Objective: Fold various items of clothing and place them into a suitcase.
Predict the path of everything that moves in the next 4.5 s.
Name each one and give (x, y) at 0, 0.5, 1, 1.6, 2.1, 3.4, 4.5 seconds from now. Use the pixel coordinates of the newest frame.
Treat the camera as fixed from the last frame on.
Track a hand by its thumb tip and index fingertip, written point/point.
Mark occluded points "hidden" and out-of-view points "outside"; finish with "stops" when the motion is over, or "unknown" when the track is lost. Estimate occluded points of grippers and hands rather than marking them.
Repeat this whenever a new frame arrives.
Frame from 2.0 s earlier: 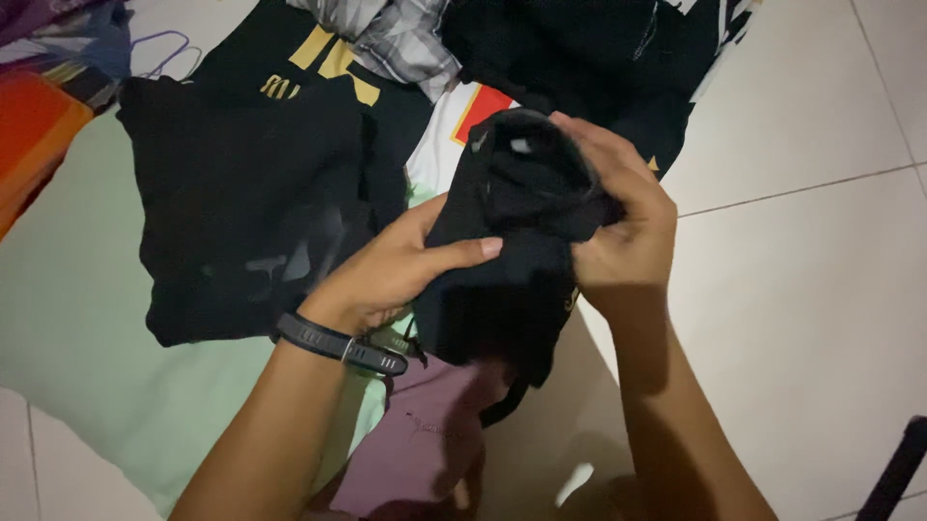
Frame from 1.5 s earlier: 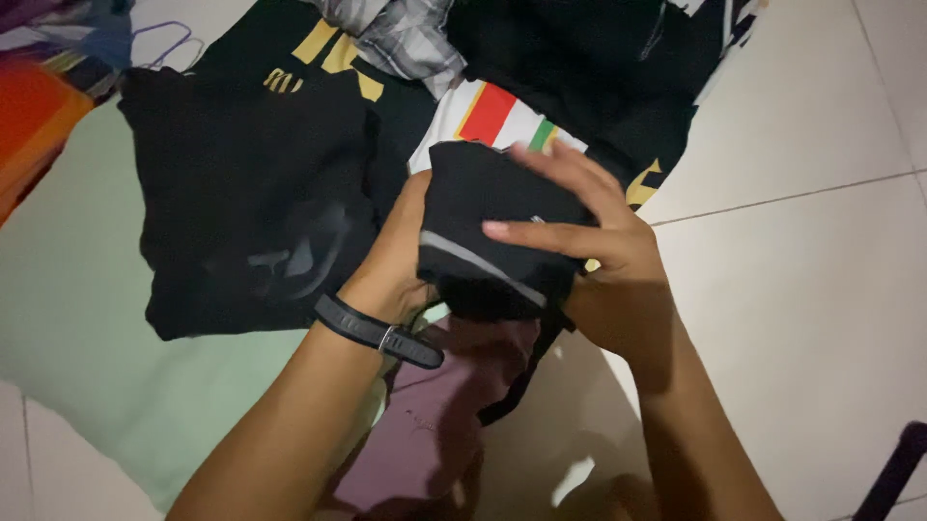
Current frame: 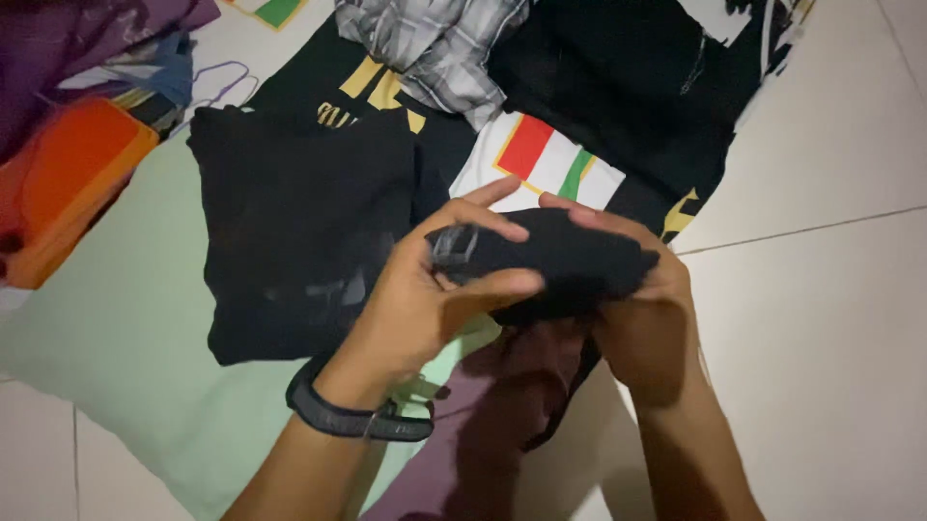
black shorts with grey stripe: (543, 263) (637, 290) outside outside outside outside outside
left hand: (522, 287)/(522, 242) (615, 330)/(597, 227) outside outside outside (766, 468)/(755, 455) outside
right hand: (569, 275)/(576, 219) (659, 337)/(693, 214) outside outside outside outside outside

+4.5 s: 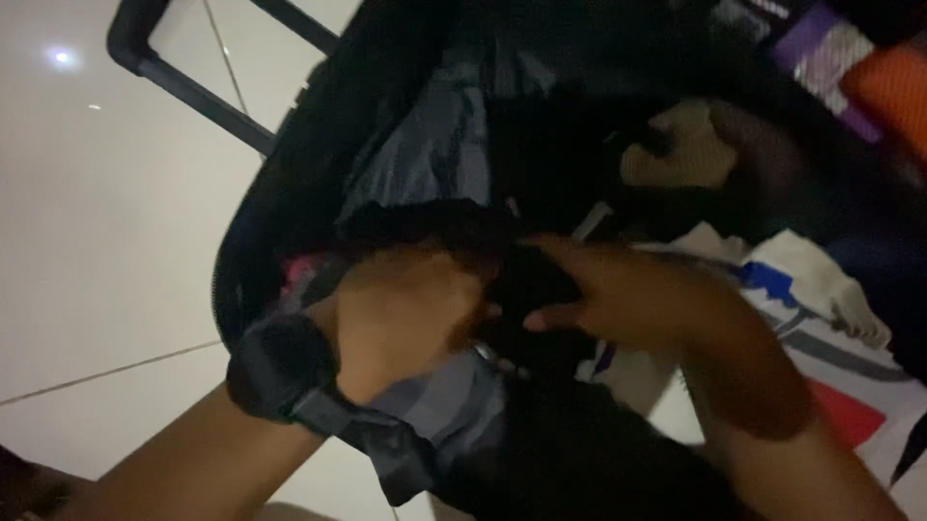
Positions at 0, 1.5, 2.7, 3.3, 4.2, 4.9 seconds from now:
black shorts with grey stripe: (514, 289) (513, 274) (392, 382) hidden hidden hidden
left hand: (493, 326)/(518, 280) (476, 318)/(504, 252) (321, 390)/(362, 332) outside outside outside
right hand: (522, 325)/(529, 258) (516, 331)/(508, 222) (419, 328)/(384, 220) outside outside outside

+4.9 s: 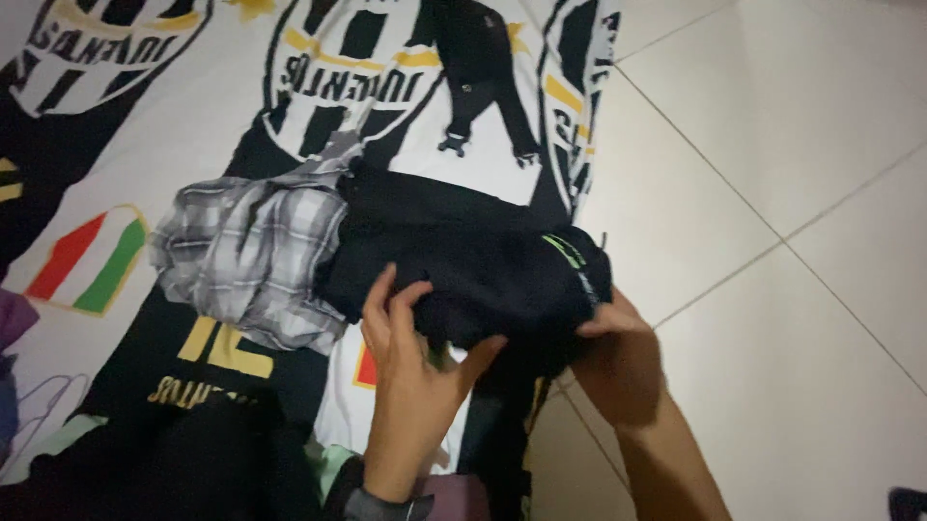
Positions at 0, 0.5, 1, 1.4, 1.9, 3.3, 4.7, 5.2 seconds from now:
black shorts with green and pink logos: (471, 282) (780, 463) outside outside outside (331, 425) (324, 348) (329, 345)
left hand: (497, 340)/(436, 288) (740, 467)/(732, 363) outside outside/(887, 465) outside/(719, 422) (337, 509)/(322, 455) (272, 347)/(257, 333) (319, 370)/(316, 325)
right hand: (569, 338)/(568, 318) (901, 512)/(871, 387) outside outside outside/(822, 491) (422, 461)/(421, 438) (373, 300)/(395, 294) (361, 380)/(350, 301)

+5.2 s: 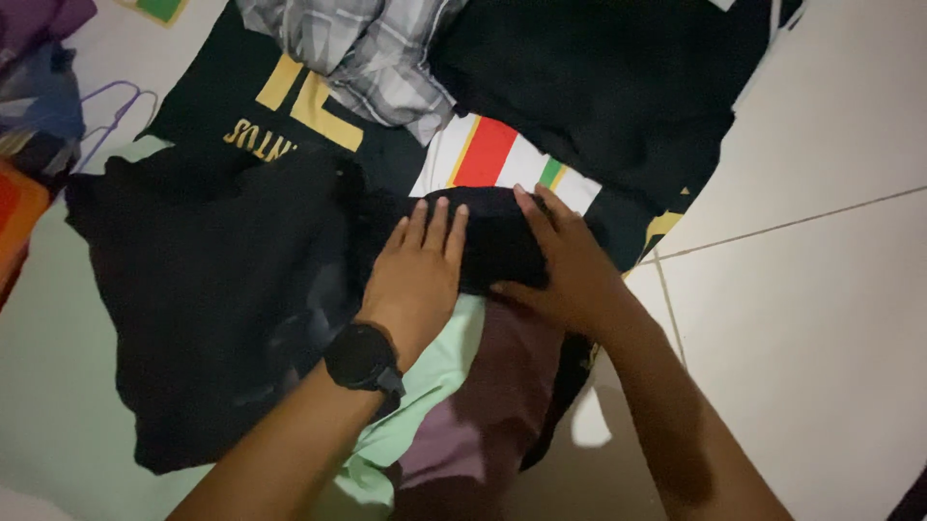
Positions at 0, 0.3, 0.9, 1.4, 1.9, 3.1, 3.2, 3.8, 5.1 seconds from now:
black shorts with green and pink logos: (485, 242) (480, 251) (539, 216) (865, 348) outside outside outside outside outside
left hand: (446, 263)/(457, 206) (427, 258)/(434, 199) (507, 247)/(505, 200) (707, 382)/(726, 320) outside outside outside outside outside
right hand: (496, 295)/(518, 191) (501, 315)/(504, 199) (559, 266)/(598, 181) outside/(885, 341) outside outside outside outside outside

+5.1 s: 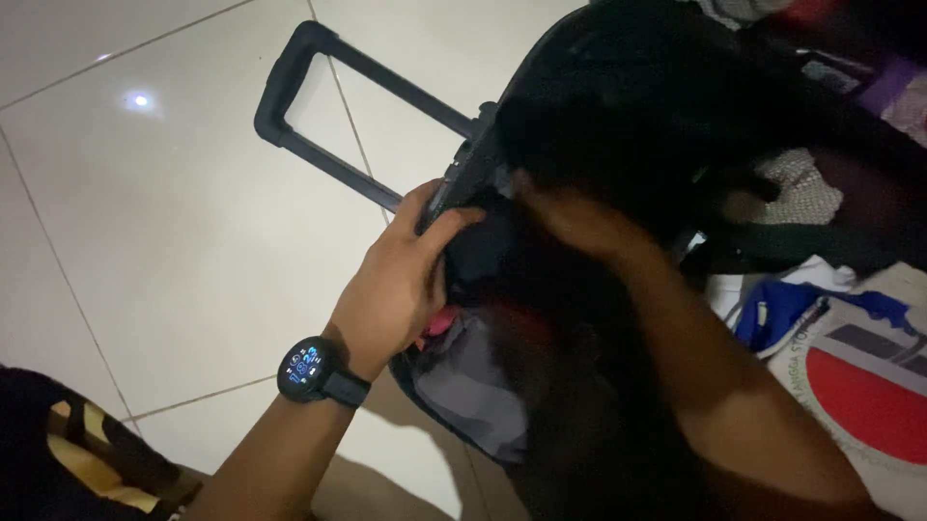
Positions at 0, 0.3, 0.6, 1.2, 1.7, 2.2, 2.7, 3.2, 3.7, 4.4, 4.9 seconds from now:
black shorts with green and pink logos: (507, 253) (492, 267) (497, 247) (493, 250) (449, 316) hidden hidden hidden hidden hidden hidden
left hand: (445, 257)/(484, 215) (445, 256)/(487, 215) (466, 252)/(480, 204) (461, 264)/(466, 236) (237, 380)/(238, 349) outside outside outside outside outside outside
right hand: (511, 191)/(521, 208) (480, 222)/(489, 223) (507, 233)/(510, 192) (492, 277)/(485, 199) (432, 260)/(412, 212) outside outside outside outside outside outside/(149, 459)

